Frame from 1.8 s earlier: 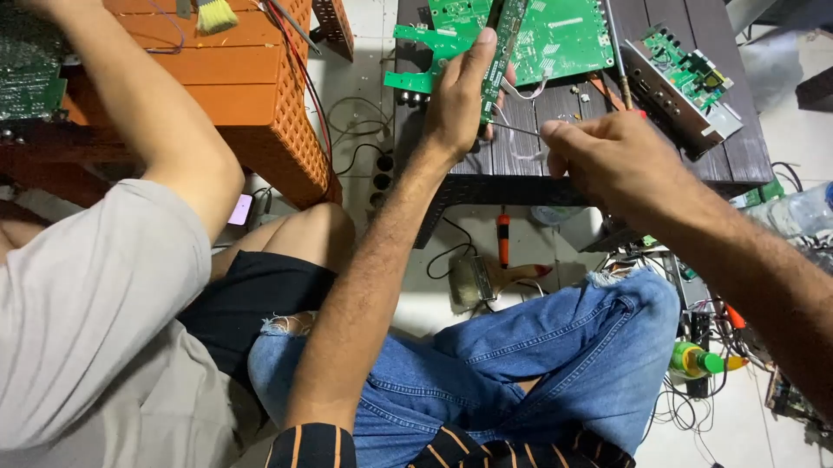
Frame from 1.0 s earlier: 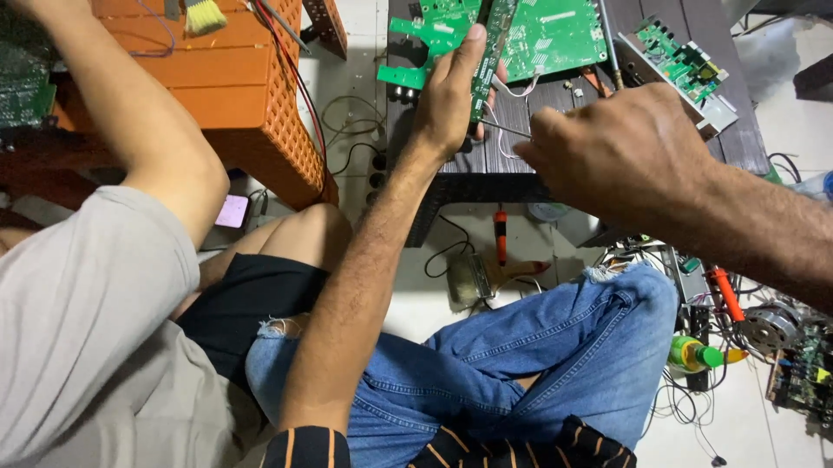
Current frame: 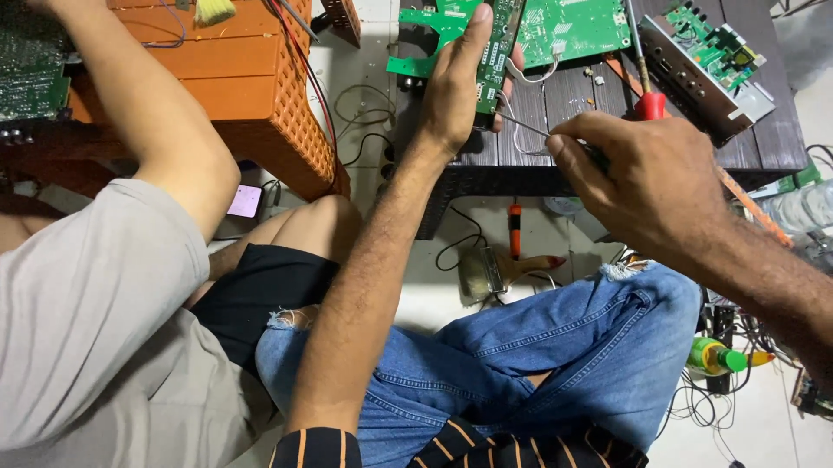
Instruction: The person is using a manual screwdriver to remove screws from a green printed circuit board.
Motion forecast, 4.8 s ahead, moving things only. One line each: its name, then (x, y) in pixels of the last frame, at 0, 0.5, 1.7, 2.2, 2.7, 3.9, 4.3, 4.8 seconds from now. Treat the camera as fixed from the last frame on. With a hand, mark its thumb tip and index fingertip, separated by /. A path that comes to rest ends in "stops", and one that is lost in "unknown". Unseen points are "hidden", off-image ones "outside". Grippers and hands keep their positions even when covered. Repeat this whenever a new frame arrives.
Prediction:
green-handled screwdriver: (560, 139) (557, 138) (540, 138) (542, 118) (538, 123) (529, 137) (524, 133) (538, 110)
left hand: (473, 19)/(521, 65) (476, 20)/(524, 66) (481, 27)/(516, 84) (470, 16)/(513, 64) (468, 21)/(511, 66) (480, 37)/(509, 73) (470, 30)/(508, 77) (460, 20)/(506, 61)
right hand: (562, 144)/(564, 142) (562, 141)/(566, 141) (554, 137)/(580, 137) (569, 114)/(571, 109) (550, 129)/(554, 152) (528, 130)/(526, 158) (537, 131)/(555, 159) (541, 129)/(519, 109)

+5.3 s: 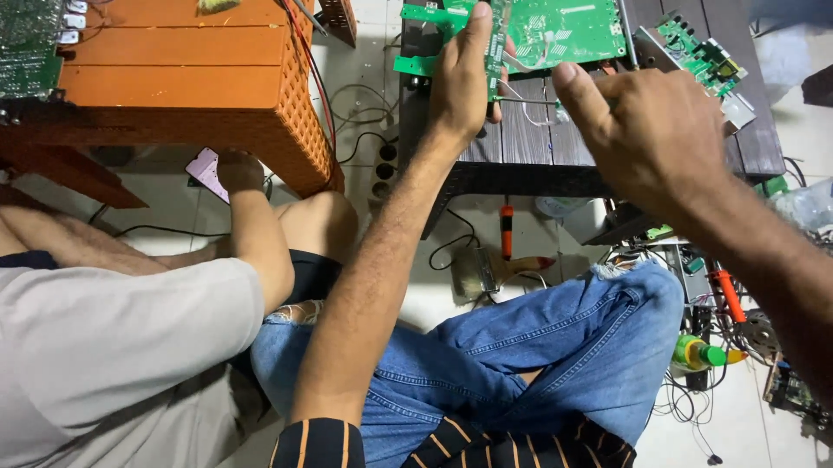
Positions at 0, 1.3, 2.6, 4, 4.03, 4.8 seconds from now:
green-handled screwdriver: (556, 104) (553, 103) (555, 103) (541, 110) (542, 111) (543, 86)
left hand: (474, 14)/(511, 55) (480, 20)/(519, 63) (465, 18)/(507, 57) (464, 13)/(509, 50) (464, 12)/(510, 50) (455, 13)/(501, 43)
right hand: (565, 78)/(623, 145) (549, 98)/(594, 144) (573, 85)/(559, 126) (563, 107)/(572, 116) (563, 106)/(579, 115) (536, 74)/(587, 127)

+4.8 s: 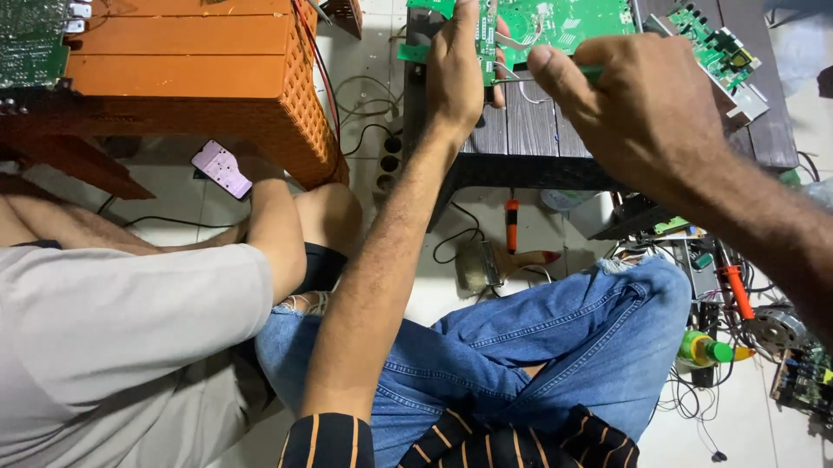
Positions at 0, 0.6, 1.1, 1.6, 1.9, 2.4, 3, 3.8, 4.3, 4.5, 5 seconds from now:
green-handled screwdriver: (549, 78) (546, 93) (550, 104) (555, 80) (554, 99) (552, 79) (554, 98) (559, 89) (566, 70) stops
left hand: (460, 3)/(506, 34) (460, 5)/(509, 43) (474, 7)/(517, 46) stops
right hand: (542, 65)/(593, 120) (550, 95)/(590, 130) (573, 113)/(601, 99) (567, 75)/(595, 93) (553, 108)/(592, 102) (545, 72)/(564, 107) (551, 110)/(594, 107) (555, 82)/(566, 84) (553, 71)/(578, 15) (585, 55)/(580, 25) (586, 42)/(594, 29)

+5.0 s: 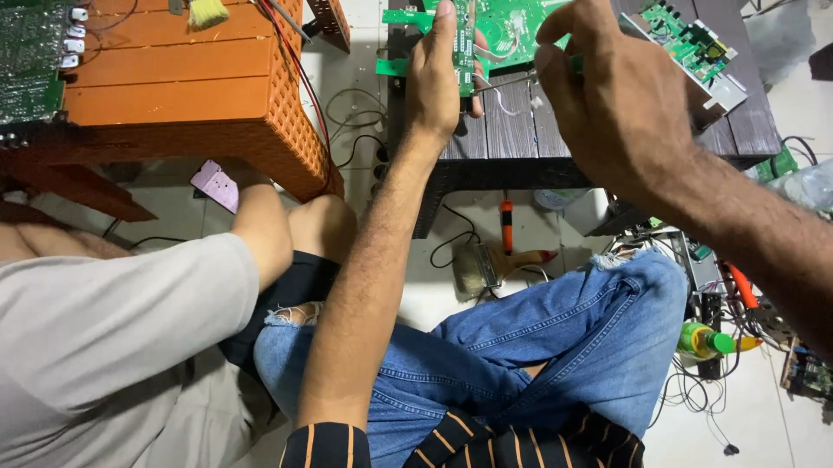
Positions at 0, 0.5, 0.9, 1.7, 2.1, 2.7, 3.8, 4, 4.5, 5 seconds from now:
narrow green circuit board in black housing: (465, 34) (462, 32) (461, 34) (463, 34) (464, 34) (465, 32) (467, 73) (464, 80) (465, 56) (466, 56)
green-handled screwdriver: (534, 77) (536, 80) (536, 82) (534, 74) (538, 79) (540, 94) (532, 264) (451, 390) hidden hidden
left hand: (438, 15)/(486, 48) (436, 15)/(483, 46) (434, 17)/(482, 50) (435, 17)/(483, 50) (436, 16)/(484, 49) (438, 18)/(485, 47) (444, 34)/(485, 67) (443, 45)/(484, 73) (448, 26)/(485, 44) (448, 26)/(484, 47)
right hand: (551, 45)/(558, 32) (539, 80)/(531, 40) (552, 49)/(562, 51) (554, 70)/(550, 50) (537, 75)/(555, 46) (560, 95)/(555, 78) (504, 283)/(509, 274) (429, 420)/(426, 418) outside outside

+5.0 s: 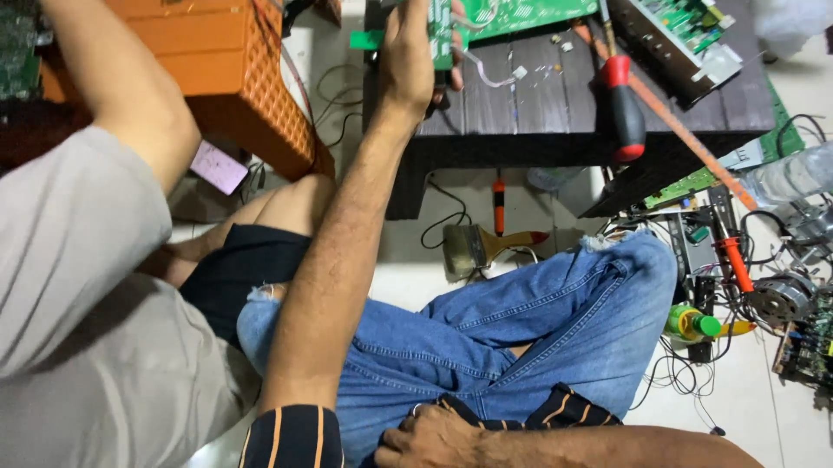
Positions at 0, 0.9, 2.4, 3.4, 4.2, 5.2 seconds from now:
narrow green circuit board in black housing: (440, 26) (441, 18) (463, 2) (462, 37) (480, 49) (480, 48)
green-handled screwdriver: hidden hidden (592, 16) (628, 9) outside outside
left hand: outside/(460, 16) outside/(463, 19) outside (470, 21)/(487, 1) (493, 55)/(501, 3) (493, 54)/(505, 10)
right hand: (391, 462)/(396, 455) (432, 423)/(428, 415) (587, 51)/(582, 31) (629, 14)/outside outside outside

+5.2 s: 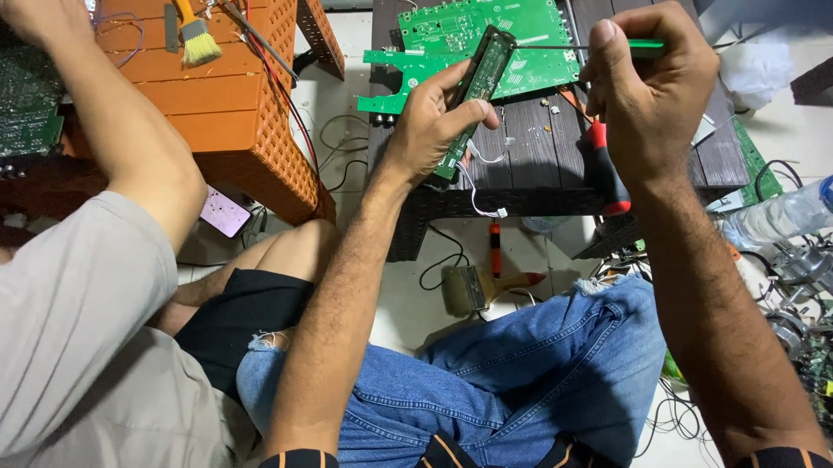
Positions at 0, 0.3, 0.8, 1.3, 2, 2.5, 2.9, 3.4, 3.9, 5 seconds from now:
green-handled screwdriver: (591, 47) (584, 49) (577, 50) (571, 52) (567, 45) (564, 47) (564, 49) (566, 53) (559, 60) (565, 64)
right hand: (598, 30)/(609, 40) (586, 32)/(591, 42) (574, 33)/(588, 43) (566, 57)/(578, 48) (571, 19)/(594, 62) (562, 28)/(585, 57) (561, 46)/(584, 48) (566, 47)/(574, 61) (553, 70)/(567, 71) (559, 76)/(588, 58)

